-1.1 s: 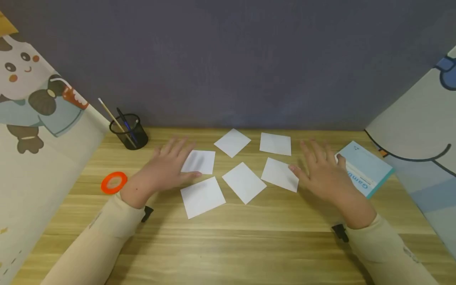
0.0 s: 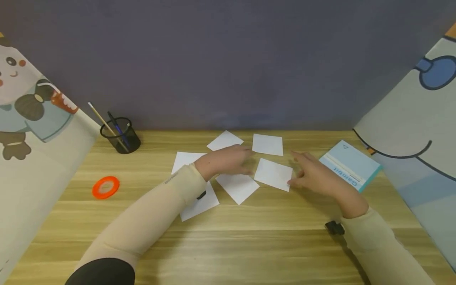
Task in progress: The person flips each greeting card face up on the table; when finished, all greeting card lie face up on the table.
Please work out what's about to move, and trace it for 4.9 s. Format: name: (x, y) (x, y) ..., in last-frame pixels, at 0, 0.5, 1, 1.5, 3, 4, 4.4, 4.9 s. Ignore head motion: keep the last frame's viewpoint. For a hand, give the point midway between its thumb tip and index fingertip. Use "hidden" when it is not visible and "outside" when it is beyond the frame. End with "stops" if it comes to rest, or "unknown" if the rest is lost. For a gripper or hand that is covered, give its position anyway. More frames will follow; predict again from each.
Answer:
left hand: (256, 164) (267, 169) (267, 170) (266, 171) (267, 173) (268, 170) (271, 164) (273, 159)
right hand: (293, 167) (291, 169) (289, 173) (287, 174) (288, 175) (288, 177) (291, 174) (292, 170)

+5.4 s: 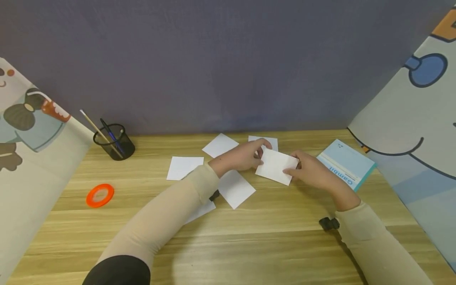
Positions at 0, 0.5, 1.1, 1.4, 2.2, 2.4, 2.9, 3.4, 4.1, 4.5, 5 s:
white greeting card with plum blossom print: (276, 166) (278, 160) (279, 159) (278, 157) (278, 152) (277, 153) (278, 158) (276, 162) stops
left hand: (270, 156) (271, 150) (269, 152) (266, 151) (266, 152) (265, 154) (264, 161) (264, 168) (267, 166) (268, 153) (264, 156)
right hand: (289, 166) (291, 162) (294, 158) (297, 158) (294, 153) (293, 153) (293, 155) (294, 158) stops

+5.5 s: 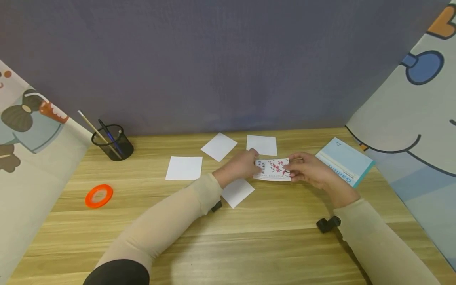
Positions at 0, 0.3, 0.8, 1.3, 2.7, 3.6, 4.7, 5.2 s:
left hand: (261, 162) (261, 165) (261, 173) (262, 172) (255, 143) stops
right hand: (289, 163) (287, 165) (287, 168) (286, 166) (283, 142) (277, 139) (275, 144) (275, 144)

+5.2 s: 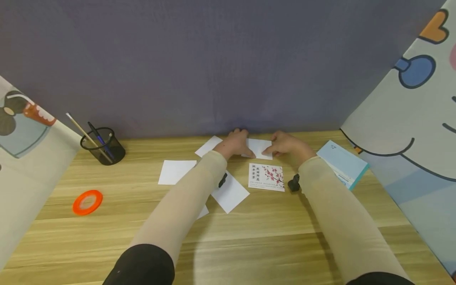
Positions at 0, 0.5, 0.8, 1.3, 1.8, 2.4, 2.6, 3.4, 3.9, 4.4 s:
left hand: (253, 145) (254, 144) (254, 145) (254, 144) (250, 141) (246, 143) (246, 142) (246, 138) stops
right hand: (270, 147) (270, 147) (270, 147) (270, 148) (270, 147) (271, 147) (271, 147) (274, 142) (275, 140) (276, 137)

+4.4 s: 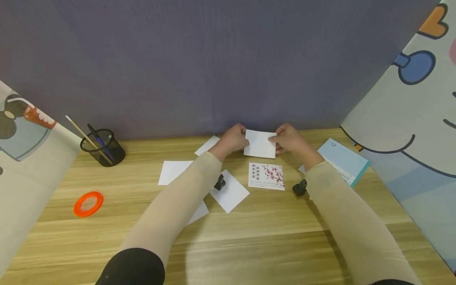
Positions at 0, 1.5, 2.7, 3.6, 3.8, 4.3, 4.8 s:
white greeting card with plum blossom print: (260, 144) (262, 134) (265, 135) (269, 140) (269, 141) (268, 141) (266, 139)
left hand: (247, 137) (253, 134) (255, 138) (255, 143) (254, 143) (254, 140) (251, 135)
right hand: (275, 136) (284, 120) (278, 129) (278, 138) stops

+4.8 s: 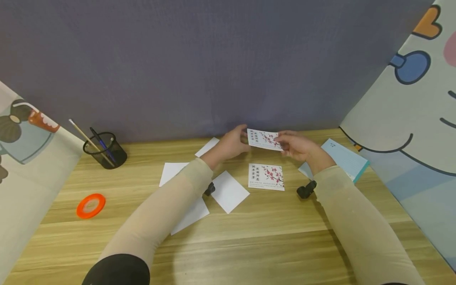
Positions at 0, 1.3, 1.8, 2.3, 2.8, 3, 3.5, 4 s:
white greeting card with plum blossom print: (265, 140) (259, 147) (259, 149) stops
left hand: (250, 136) (248, 150) (248, 151) (247, 154) (248, 153) (249, 150) (242, 147) (217, 149)
right hand: (278, 138) (273, 141) (273, 143) (272, 144) (272, 145) (272, 145) (270, 142) (246, 138)

